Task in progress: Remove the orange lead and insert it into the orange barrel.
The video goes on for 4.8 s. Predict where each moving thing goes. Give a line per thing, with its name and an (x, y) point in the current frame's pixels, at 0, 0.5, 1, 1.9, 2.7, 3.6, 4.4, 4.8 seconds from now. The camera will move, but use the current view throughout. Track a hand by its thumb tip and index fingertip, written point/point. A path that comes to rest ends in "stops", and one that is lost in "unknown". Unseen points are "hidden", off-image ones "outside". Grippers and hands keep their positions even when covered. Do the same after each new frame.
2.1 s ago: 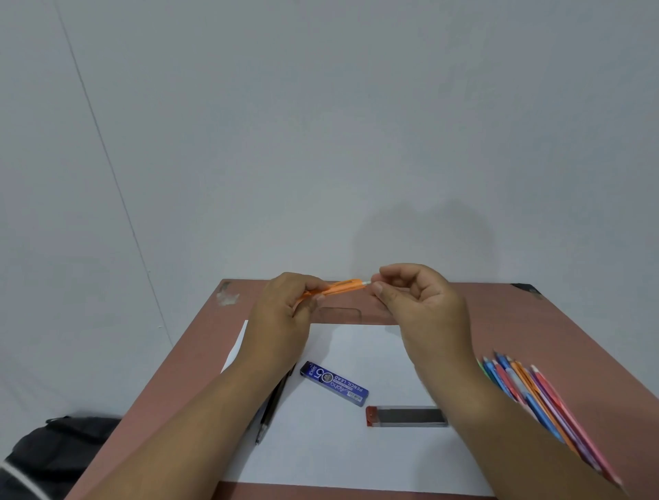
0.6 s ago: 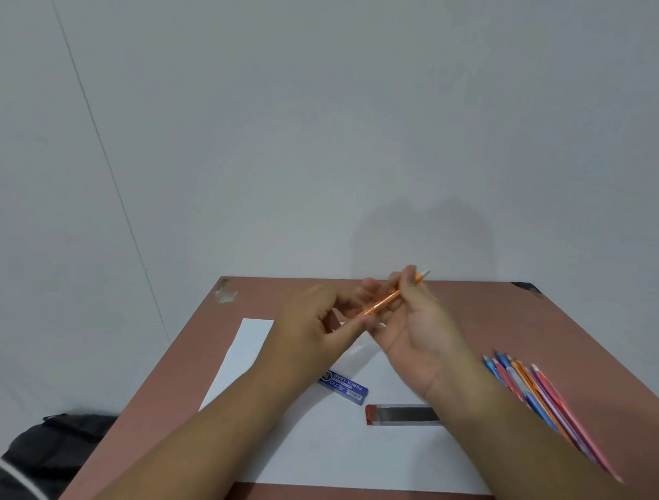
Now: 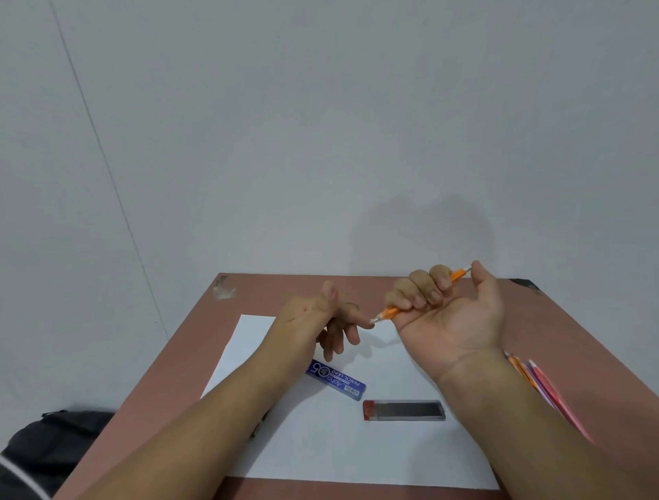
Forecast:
left hand: (331, 278)/(373, 323) (330, 283)/(372, 323) (332, 277)/(371, 324) (330, 278)/(372, 326) (329, 279)/(371, 326) (333, 280)/(371, 329) (346, 320)/(368, 334) (344, 312)/(368, 334)

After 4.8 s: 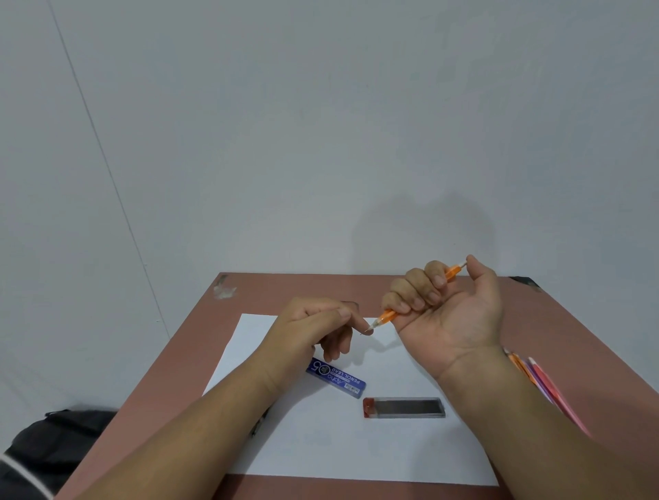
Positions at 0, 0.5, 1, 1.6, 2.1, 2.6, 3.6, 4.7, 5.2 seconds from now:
orange mechanical pencil: (419, 295) (420, 295) (420, 295) (421, 296) (421, 296) (418, 298) (396, 273) (587, 405) (591, 414)
left hand: (344, 310)/(368, 332) (343, 308)/(368, 330) (346, 305)/(369, 328) (349, 329)/(371, 328) (359, 332)/(372, 326) (366, 327)/(367, 327) (368, 322)/(356, 335) (580, 456)/(538, 389) (345, 402)/(335, 356)
right hand: (461, 255)/(442, 287) (462, 257)/(444, 289) (459, 260)/(447, 289) (461, 259)/(449, 289) (461, 263)/(448, 290) (455, 264)/(445, 293) (387, 260)/(379, 264) (569, 399)/(558, 380) (468, 362)/(460, 373)

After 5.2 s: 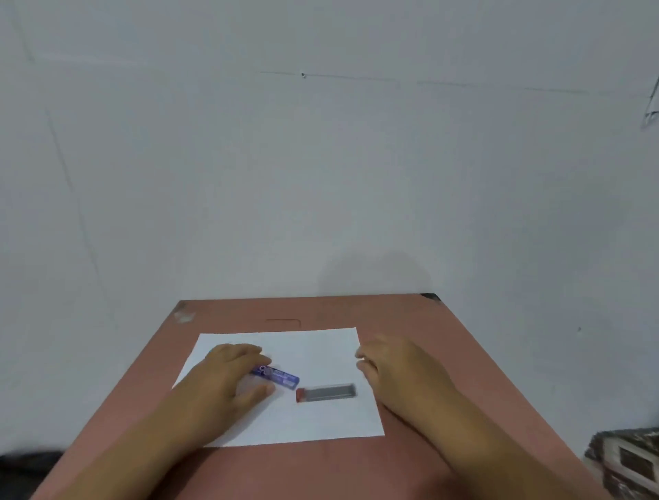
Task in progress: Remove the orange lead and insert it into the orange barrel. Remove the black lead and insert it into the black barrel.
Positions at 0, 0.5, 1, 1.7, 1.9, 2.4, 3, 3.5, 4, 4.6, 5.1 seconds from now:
black mechanical pencil: (218, 386) (218, 386) (202, 385) (238, 300) (243, 301) (227, 309) (231, 314) (235, 318) (236, 318) (269, 316) (273, 328)
tiny pencil eraser: hidden hidden hidden hidden hidden (277, 306) (283, 313) (286, 333) (289, 353) stops
left hand: (273, 383)/(272, 358) (217, 384)/(219, 375) (200, 377)/(210, 386) (246, 305)/(263, 303) (257, 310)/(271, 304) (240, 318)/(258, 308) (248, 323)/(260, 314) (249, 326)/(263, 317) (253, 327)/(265, 319) (257, 326)/(257, 309) (254, 325)/(259, 319)
right hand: (363, 352)/(362, 362) (270, 353)/(244, 350) (255, 353)/(233, 364) (284, 299)/(283, 292) (295, 299)/(295, 294) (297, 334)/(289, 330) (291, 321)/(290, 316) (294, 328)/(291, 333) (291, 327)/(288, 319) (306, 317)/(302, 314) (308, 328)/(304, 325)

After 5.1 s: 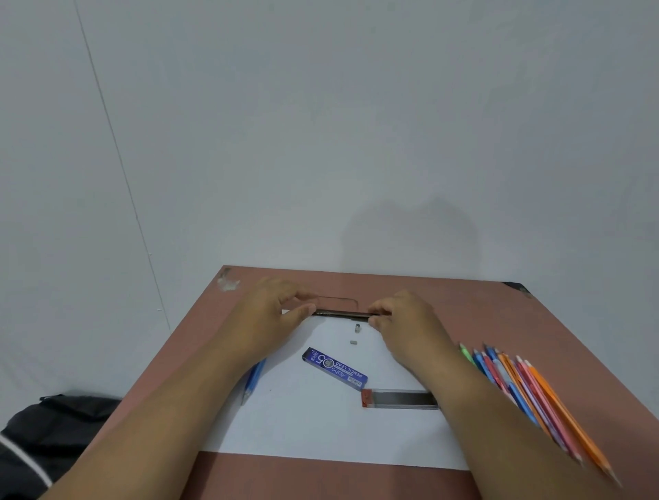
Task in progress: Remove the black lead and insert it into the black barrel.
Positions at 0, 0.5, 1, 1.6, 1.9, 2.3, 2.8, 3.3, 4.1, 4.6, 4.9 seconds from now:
black mechanical pencil: (345, 314) (329, 317) stops
blue-labelled lead case with black lid: (335, 368) (329, 363) (336, 309) (342, 304) (348, 297) (356, 293) (347, 287) (344, 281) (370, 292) (368, 300) (367, 299)
left hand: (312, 304)/(318, 298) (294, 287)/(308, 281) (316, 295)/(325, 288) (314, 293)/(314, 287) (318, 281)/(311, 288) (325, 297)/(322, 302) (317, 292)/(331, 296) (312, 289)/(336, 291) (317, 293)/(324, 298) (323, 301)/(328, 305) (325, 301)/(328, 307)
right hand: (372, 313)/(367, 309) (320, 373)/(330, 352) (334, 317)/(339, 313) (337, 311)/(339, 302) (346, 303)/(339, 278) (366, 298)/(344, 279) (375, 286)/(340, 276) (371, 279)/(330, 249) (386, 289)/(364, 279) (382, 299)/(362, 287) (381, 298)/(361, 287)

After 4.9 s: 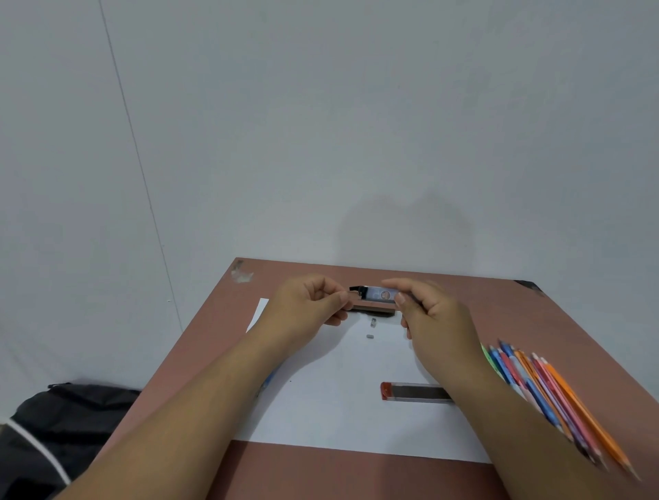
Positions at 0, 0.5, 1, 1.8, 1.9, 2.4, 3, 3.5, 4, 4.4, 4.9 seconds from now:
blue-labelled lead case with black lid: (385, 294) (388, 292) (403, 283) (384, 282) (382, 283) (386, 297) (380, 304) (346, 361) (345, 368) stops
thin pencil lead: (352, 292) (352, 292) (326, 271) hidden hidden hidden (344, 264) (350, 278) (356, 292) (362, 295) (371, 290)
left hand: (343, 295)/(346, 301) (333, 290)/(339, 295) (302, 266)/(311, 277) (340, 280)/(343, 289) (339, 280)/(341, 290) (318, 267)/(324, 273) (310, 264)/(316, 271) (307, 264)/(314, 272) (338, 281)/(338, 289) (352, 290)/(350, 294) (357, 274)/(354, 276)
right hand: (400, 293)/(382, 281) (404, 291)/(385, 279) (417, 283)/(401, 272) (394, 286)/(390, 274) (388, 290)/(385, 277) (377, 301)/(380, 294) (377, 302)/(390, 253) (357, 343)/(340, 347) (372, 308)/(370, 296) (377, 306)/(373, 303) (408, 290)/(402, 290)

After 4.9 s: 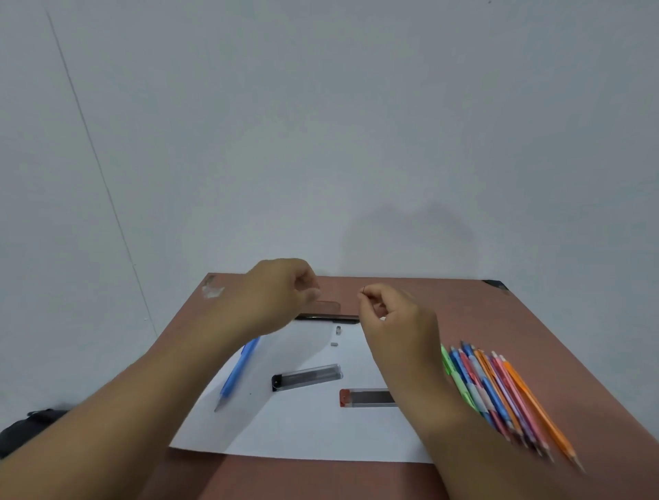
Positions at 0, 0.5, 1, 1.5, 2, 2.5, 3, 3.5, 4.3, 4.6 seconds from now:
black mechanical pencil: (322, 318) (322, 304) (316, 282) (317, 285) (319, 287) (321, 287) (319, 290) (315, 287) (297, 281) (300, 285)
tiny pencil eraser: (334, 344) (334, 344) (334, 344) (334, 344) (334, 344) (334, 344) (334, 344) (334, 344) (333, 322) (340, 293)
thin pencil lead: (324, 299) (330, 293) (338, 285) (337, 287) (337, 288) hidden hidden hidden hidden hidden
left hand: (315, 283)/(314, 286) (311, 300)/(318, 305) (311, 283)/(324, 272) (302, 285)/(321, 278) (307, 286)/(325, 278) (309, 288)/(326, 279) (311, 293)/(332, 281) (314, 291)/(320, 277) (286, 286)/(310, 275) (285, 290)/(311, 277)
right hand: (364, 297)/(359, 296) (370, 288)/(367, 288) (358, 292)/(355, 283) (360, 296)/(350, 281) (351, 294)/(350, 282) (354, 294)/(349, 281) (348, 290)/(344, 277) (356, 290)/(351, 277) (340, 316)/(336, 327) (349, 295)/(344, 299)

